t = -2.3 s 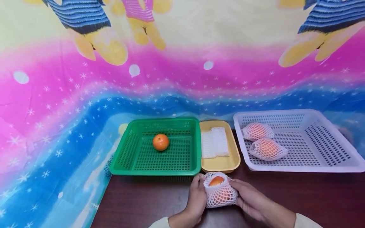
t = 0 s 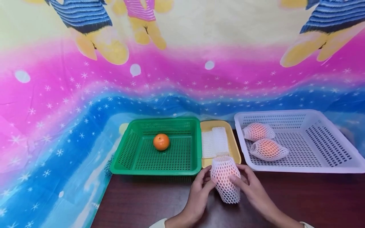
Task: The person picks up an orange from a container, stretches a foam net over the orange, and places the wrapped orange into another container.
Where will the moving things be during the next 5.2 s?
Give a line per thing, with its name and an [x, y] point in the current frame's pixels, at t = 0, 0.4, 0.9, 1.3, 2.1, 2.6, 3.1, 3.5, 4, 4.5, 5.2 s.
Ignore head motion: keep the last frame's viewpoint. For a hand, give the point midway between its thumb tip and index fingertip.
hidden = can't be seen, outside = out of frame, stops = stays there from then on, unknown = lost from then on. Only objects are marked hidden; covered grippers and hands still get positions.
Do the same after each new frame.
orange: [226, 176] [228, 176] [245, 166] [278, 126] [291, 132] [291, 132] [288, 132] [298, 133] stops
white foam net: [226, 179] [229, 178] [244, 167] [276, 126] [289, 132] [290, 132] [287, 132] [298, 134] stops
left hand: [217, 172] [223, 172] [232, 167] [260, 170] [261, 167] [263, 167] [262, 167] [224, 172] [155, 173] [149, 172] [152, 170]
right hand: [235, 171] [235, 173] [249, 164] [280, 128] [295, 131] [295, 131] [292, 131] [265, 125] [183, 135] [162, 138] [158, 144]

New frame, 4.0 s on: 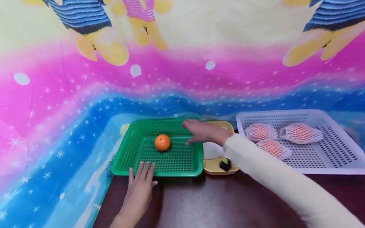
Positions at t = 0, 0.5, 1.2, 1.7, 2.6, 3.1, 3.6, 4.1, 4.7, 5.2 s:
orange: [163, 142] [163, 142] [160, 144] [164, 136] [203, 157] [221, 182] [225, 196] [225, 197] [225, 199] [224, 200]
left hand: [156, 174] [150, 174] [154, 171] [155, 168] [203, 155] [223, 182] [228, 195] stops
right hand: [185, 136] [163, 138] [159, 145] [164, 137] [206, 157] [225, 183] [229, 198] [228, 198] [223, 162] [223, 142]

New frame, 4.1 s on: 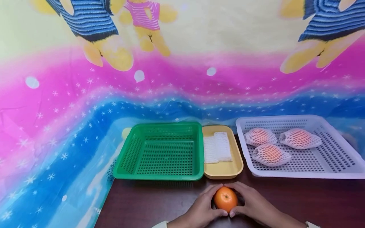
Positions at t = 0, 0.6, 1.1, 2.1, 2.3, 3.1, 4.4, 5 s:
white foam net: [222, 146] [222, 146] [219, 150] [218, 145] [218, 143] [226, 173] [227, 193] [222, 192]
left hand: [228, 198] [228, 200] [227, 201] [227, 201] [227, 201] [229, 198] [221, 178] [220, 181]
right hand: [228, 201] [224, 165] [224, 145] [226, 144] [222, 139] [231, 170] [228, 180] [228, 180]

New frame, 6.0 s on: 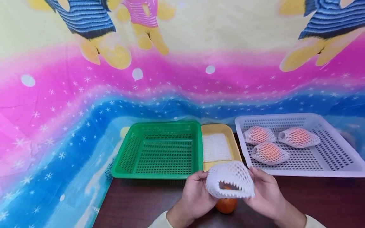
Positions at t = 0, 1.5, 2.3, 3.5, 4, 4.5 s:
orange: [226, 201] [226, 200] [227, 189] [225, 190] [221, 187] [220, 184]
white foam net: [229, 179] [224, 200] [226, 191] [224, 193] [221, 191] [220, 188]
left hand: [217, 172] [215, 190] [216, 178] [219, 180] unknown
right hand: [250, 170] [234, 188] [235, 178] [230, 177] [232, 175] [226, 183]

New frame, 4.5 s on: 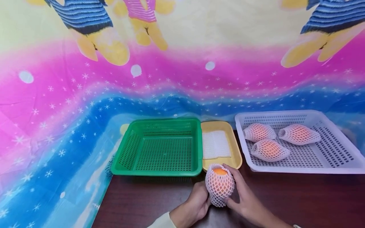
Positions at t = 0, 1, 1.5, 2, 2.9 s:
orange: [220, 182] [230, 176] [247, 173] [301, 139] hidden
white foam net: [220, 186] [231, 179] [247, 176] [300, 139] hidden
left hand: [217, 180] [227, 171] [237, 169] [263, 170] unknown
right hand: [226, 181] [238, 172] [252, 170] [302, 142] unknown

